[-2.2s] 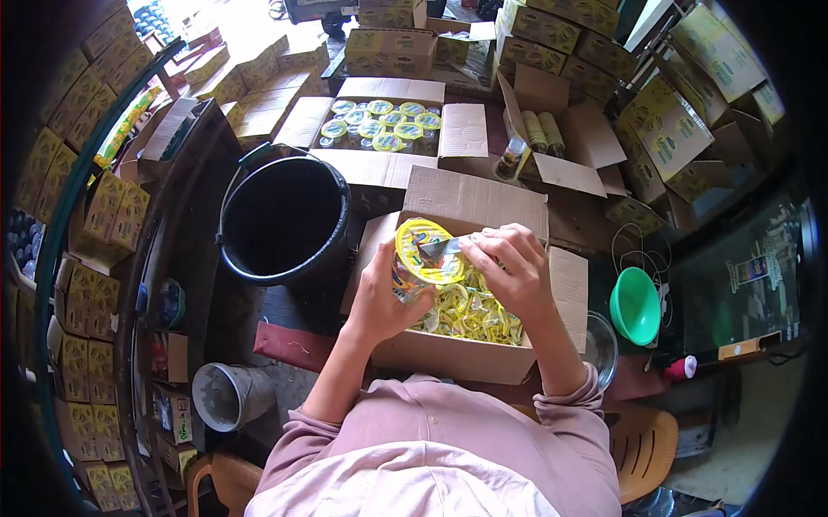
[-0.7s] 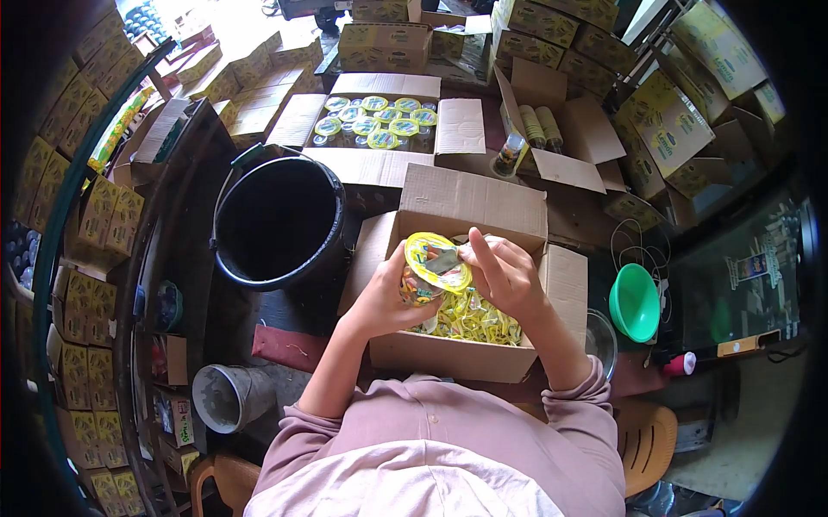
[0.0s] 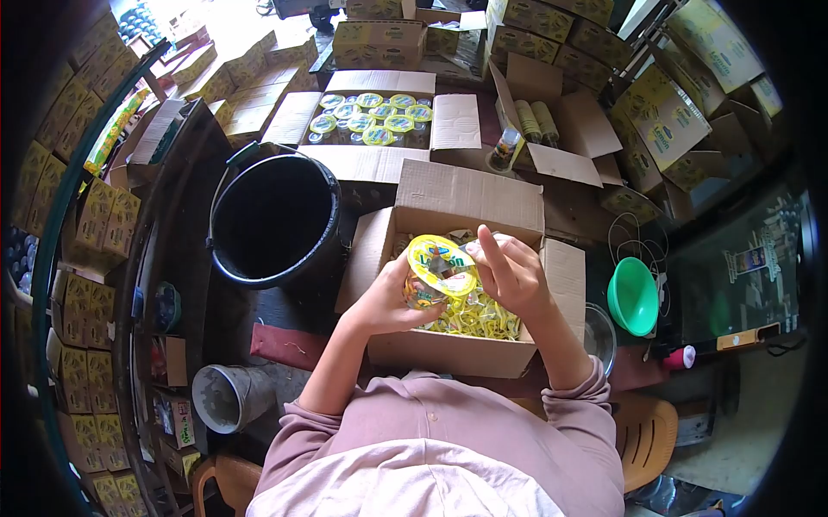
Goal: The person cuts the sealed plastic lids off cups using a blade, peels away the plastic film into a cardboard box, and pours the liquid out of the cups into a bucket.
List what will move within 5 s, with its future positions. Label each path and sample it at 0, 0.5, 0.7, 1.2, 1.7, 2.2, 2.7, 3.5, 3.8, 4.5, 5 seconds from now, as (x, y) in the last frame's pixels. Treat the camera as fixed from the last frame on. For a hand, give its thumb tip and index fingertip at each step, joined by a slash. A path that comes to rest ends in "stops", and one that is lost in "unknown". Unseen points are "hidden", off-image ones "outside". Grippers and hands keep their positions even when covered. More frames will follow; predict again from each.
clear plastic cup with yellow rim: (435, 271) (437, 297) (434, 297) (437, 271) (443, 293) (440, 311) (453, 260) (442, 275) (444, 284) (445, 290) (424, 255)
small metal blade: (446, 265) (454, 278) (447, 283) (443, 268) (450, 282) (450, 300) (457, 256) (444, 263) (450, 267) (468, 242) (493, 259)
left hand: (441, 308)/(441, 256) (437, 338)/(461, 305) (425, 338)/(464, 310) (453, 300)/(444, 251) (454, 334)/(462, 281) (432, 348)/(461, 335) (459, 293)/(448, 235) (449, 314)/(462, 257) (444, 320)/(468, 283) (438, 332)/(475, 297) (422, 279)/(423, 232)
right hand: (480, 257)/(482, 221) (475, 266)/(473, 234) (473, 268)/(472, 240) (474, 262)/(472, 226) (475, 279)/(477, 244) (473, 291)/(472, 261) (494, 249)/(492, 219) (480, 253)/(470, 222) (476, 261)/(471, 229) (490, 238)/(495, 221) (512, 274)/(508, 245)

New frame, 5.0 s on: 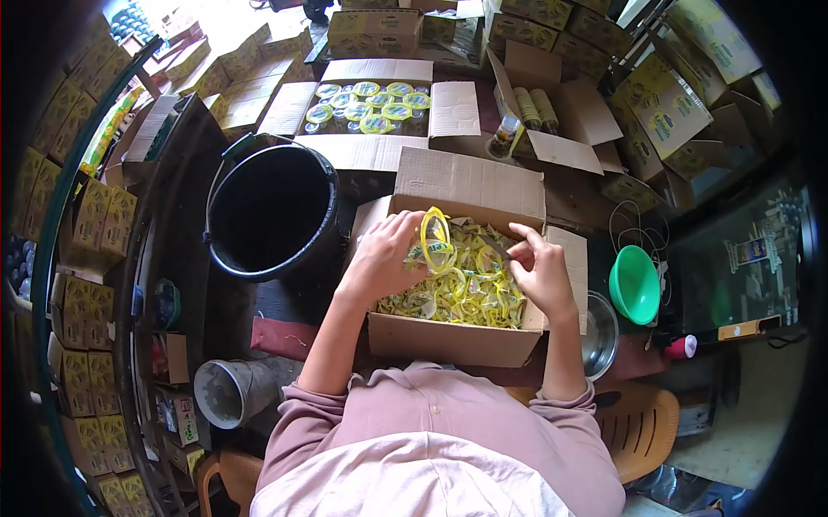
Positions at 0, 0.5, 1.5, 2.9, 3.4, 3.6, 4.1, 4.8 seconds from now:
clear plastic cup with yellow rim: (426, 243) (421, 249) (424, 269) (428, 273) (434, 269) (430, 267) (438, 278) (432, 266)
small metal blade: (495, 247) (456, 254) (443, 262) (446, 252) (467, 243) (469, 247) (472, 246) (477, 251)
left hand: (424, 268)/(424, 219) (415, 270)/(426, 230) (431, 304)/(408, 242) (441, 297)/(420, 244) (452, 300)/(425, 242) (450, 298)/(425, 242) (455, 315)/(438, 250) (444, 301)/(429, 241)
right hand: (515, 261)/(511, 232) (474, 265)/(480, 249) (475, 277)/(466, 264) (473, 273)/(466, 259) (473, 265)/(479, 252) (473, 271)/(481, 261) (472, 270)/(482, 259) (474, 269)/(493, 245)

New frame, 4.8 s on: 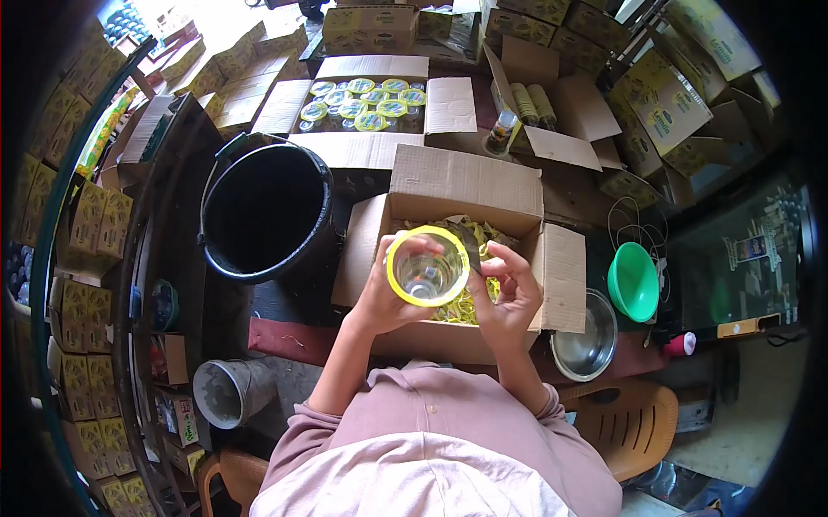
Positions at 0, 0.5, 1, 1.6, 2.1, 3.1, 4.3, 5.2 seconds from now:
clear plastic cup with yellow rim: (427, 268) (429, 267) (430, 278) (430, 276) (432, 283) (436, 287) (431, 265) (441, 281)
left hand: (439, 303)/(423, 242) (454, 297)/(425, 237) (447, 314)/(434, 248) (450, 312)/(436, 247) (445, 316)/(439, 252) (453, 323)/(442, 252) (461, 295)/(438, 236) (457, 316)/(451, 255)
right hand: (470, 271)/(488, 246) (470, 271)/(485, 251) (468, 272)/(478, 255) (470, 280)/(480, 265) (473, 280)/(478, 263) (473, 277)/(478, 262) (471, 278)/(480, 266) (474, 275)/(483, 257)

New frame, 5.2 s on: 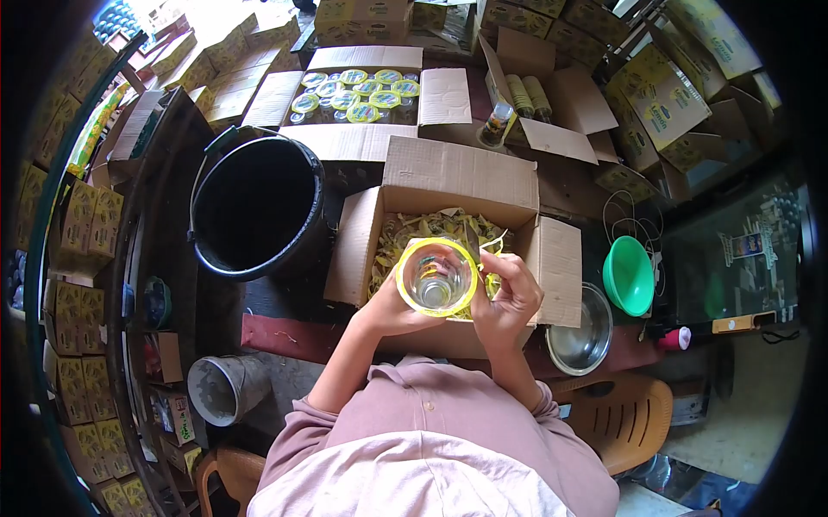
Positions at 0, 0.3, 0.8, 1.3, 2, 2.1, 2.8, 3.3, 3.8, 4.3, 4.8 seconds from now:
clear plastic cup with yellow rim: (436, 278) (427, 264) (431, 271) (435, 258) (442, 262) (440, 261) (444, 266) (439, 260) (436, 269) (441, 280) (442, 285)
left hand: (454, 313)/(447, 251) (449, 301)/(433, 239) (448, 305)/(442, 246) (444, 296)/(442, 236) (459, 298)/(446, 237) (460, 296)/(446, 235) (459, 301)/(450, 243) (454, 294)/(446, 238) (446, 302)/(447, 246) (447, 309)/(451, 258) (446, 318)/(457, 267)

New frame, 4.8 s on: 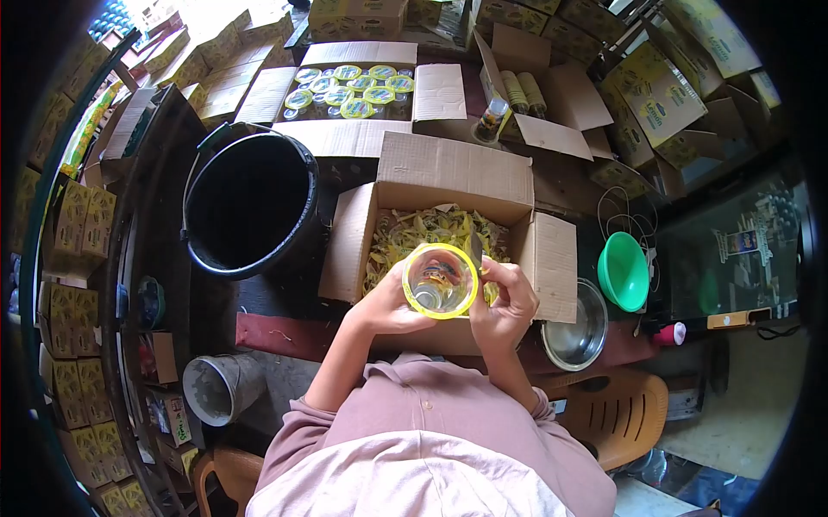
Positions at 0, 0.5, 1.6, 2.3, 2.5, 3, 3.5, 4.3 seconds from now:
clear plastic cup with yellow rim: (440, 282) (426, 258) (435, 259) (439, 255) (437, 254) (437, 254) (439, 263) (443, 270)
left hand: (443, 315)/(454, 263) (450, 292)/(435, 234) (426, 272)/(438, 228) (443, 279)/(433, 226) (445, 282)/(434, 228) (441, 284)/(433, 227) (445, 297)/(440, 239) (439, 302)/(449, 248)

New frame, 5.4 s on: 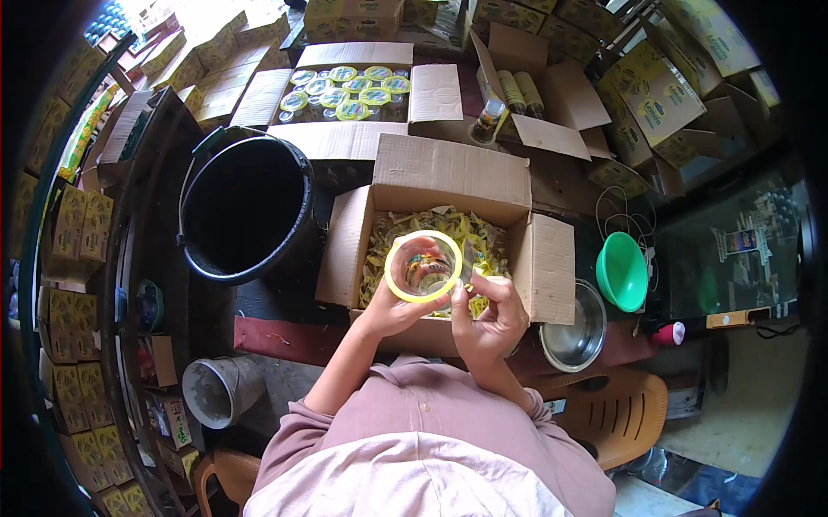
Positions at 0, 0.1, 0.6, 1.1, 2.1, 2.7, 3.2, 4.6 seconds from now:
small metal blade: (467, 262) (469, 260) (472, 260) (473, 262) (478, 253) (479, 259) (484, 252) (474, 246)
right hand: (460, 287)/(471, 276) (460, 285)/(472, 274) (461, 288)/(472, 277) (465, 288)/(475, 276) (471, 277)/(480, 267) (469, 285)/(480, 274) (472, 280)/(485, 271) (462, 270)/(474, 261)

